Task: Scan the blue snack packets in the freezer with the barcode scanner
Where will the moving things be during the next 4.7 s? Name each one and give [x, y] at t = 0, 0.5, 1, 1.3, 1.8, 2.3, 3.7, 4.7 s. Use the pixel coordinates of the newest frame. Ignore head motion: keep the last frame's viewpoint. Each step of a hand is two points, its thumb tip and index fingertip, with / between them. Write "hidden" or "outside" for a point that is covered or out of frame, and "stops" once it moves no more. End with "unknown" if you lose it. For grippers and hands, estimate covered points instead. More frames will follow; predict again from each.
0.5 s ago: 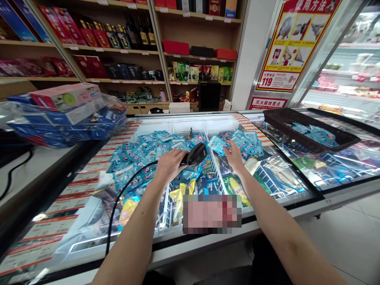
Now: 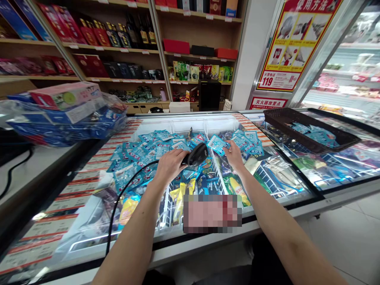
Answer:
black corded barcode scanner: [196, 155] [196, 155] [195, 155] [194, 154] [193, 154] [186, 149] [187, 151] [191, 153]
blue snack packet: [217, 145] [217, 145] [234, 143] [239, 144] [237, 143] [237, 141] hidden hidden
left hand: [187, 165]/[189, 154] [187, 164]/[189, 154] [187, 163]/[188, 154] [186, 162]/[187, 154] [185, 162]/[186, 153] [177, 158]/[178, 149] [179, 161]/[179, 152] [182, 161]/[183, 152]
right hand: [224, 148]/[224, 142] [224, 148]/[224, 142] [240, 145]/[242, 139] [247, 149]/[249, 144] [239, 151]/[240, 146] [241, 149]/[242, 145] [211, 163]/[209, 156] [213, 159]/[210, 150]

